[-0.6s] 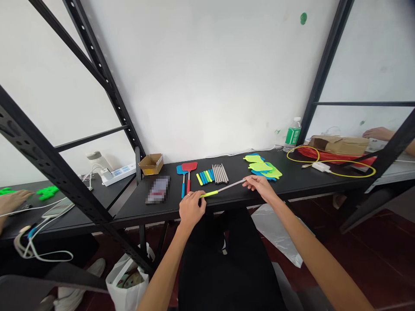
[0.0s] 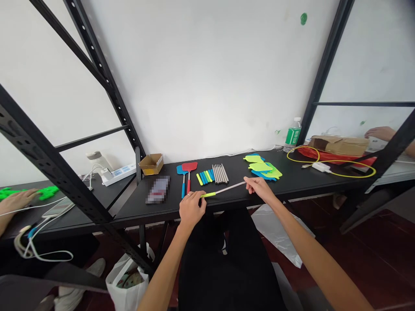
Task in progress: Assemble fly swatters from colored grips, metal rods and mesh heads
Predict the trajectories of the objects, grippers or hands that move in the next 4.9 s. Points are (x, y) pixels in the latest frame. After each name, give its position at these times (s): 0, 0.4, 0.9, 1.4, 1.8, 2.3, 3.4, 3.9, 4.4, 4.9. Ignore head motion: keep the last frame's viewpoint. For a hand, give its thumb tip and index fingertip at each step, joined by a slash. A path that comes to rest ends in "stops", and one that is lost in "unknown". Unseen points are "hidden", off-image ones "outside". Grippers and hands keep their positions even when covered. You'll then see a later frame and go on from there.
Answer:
right hand: (245, 177)/(248, 190) (245, 177)/(248, 190) (244, 180)/(243, 188) (243, 185)/(239, 187) (242, 183)/(245, 194) (241, 185)/(241, 192) (240, 187)/(239, 190) (241, 187)/(239, 187) (240, 187)/(241, 190) (241, 186)/(242, 192)

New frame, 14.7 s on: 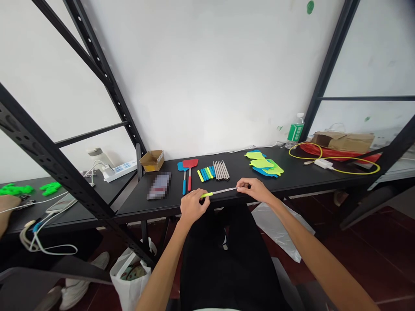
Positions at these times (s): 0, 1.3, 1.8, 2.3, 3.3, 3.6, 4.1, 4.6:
neon yellow mesh swatter head: (262, 163) (262, 163) (262, 163) (262, 163) (262, 163) (262, 163) (259, 162) (266, 150)
right hand: (238, 189)/(238, 189) (236, 189)/(237, 192) (236, 189)/(236, 192) (235, 188)/(235, 194) (236, 179)/(233, 182) (251, 161)/(263, 159) (253, 167)/(265, 158) (263, 152)/(265, 151)

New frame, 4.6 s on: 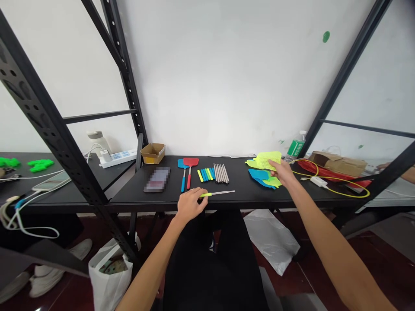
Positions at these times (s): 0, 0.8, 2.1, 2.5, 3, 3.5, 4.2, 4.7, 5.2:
neon yellow mesh swatter head: (268, 161) (249, 186) (249, 187) (249, 187) (248, 187) (248, 181) (244, 178) (248, 183) (247, 182)
right hand: (266, 162)/(267, 161) (250, 187)/(246, 183) (250, 187)/(245, 182) (250, 185)/(246, 178) (250, 187)/(244, 180) (264, 177)/(253, 173) (257, 182)/(253, 175) (257, 182)/(254, 181) (259, 180)/(265, 191)

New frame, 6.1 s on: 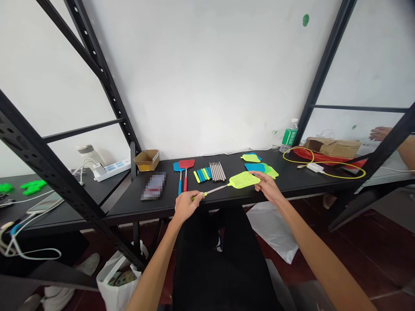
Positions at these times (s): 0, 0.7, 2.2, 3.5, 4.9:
neon yellow grip: (199, 196) (198, 196) (198, 196) (187, 184) (192, 186)
metal rod: (217, 189) (217, 189) (217, 190) (210, 183) (214, 183)
neon yellow mesh swatter head: (244, 180) (241, 179) (242, 181) (236, 181) (239, 179)
left hand: (202, 192)/(203, 200) (203, 194)/(203, 195) (203, 193)/(203, 199) (182, 181)/(185, 185) (187, 185)/(188, 188)
right hand: (253, 179)/(249, 173) (251, 179)/(250, 179) (252, 178)/(248, 177) (247, 182)/(247, 182) (249, 178)/(247, 178)

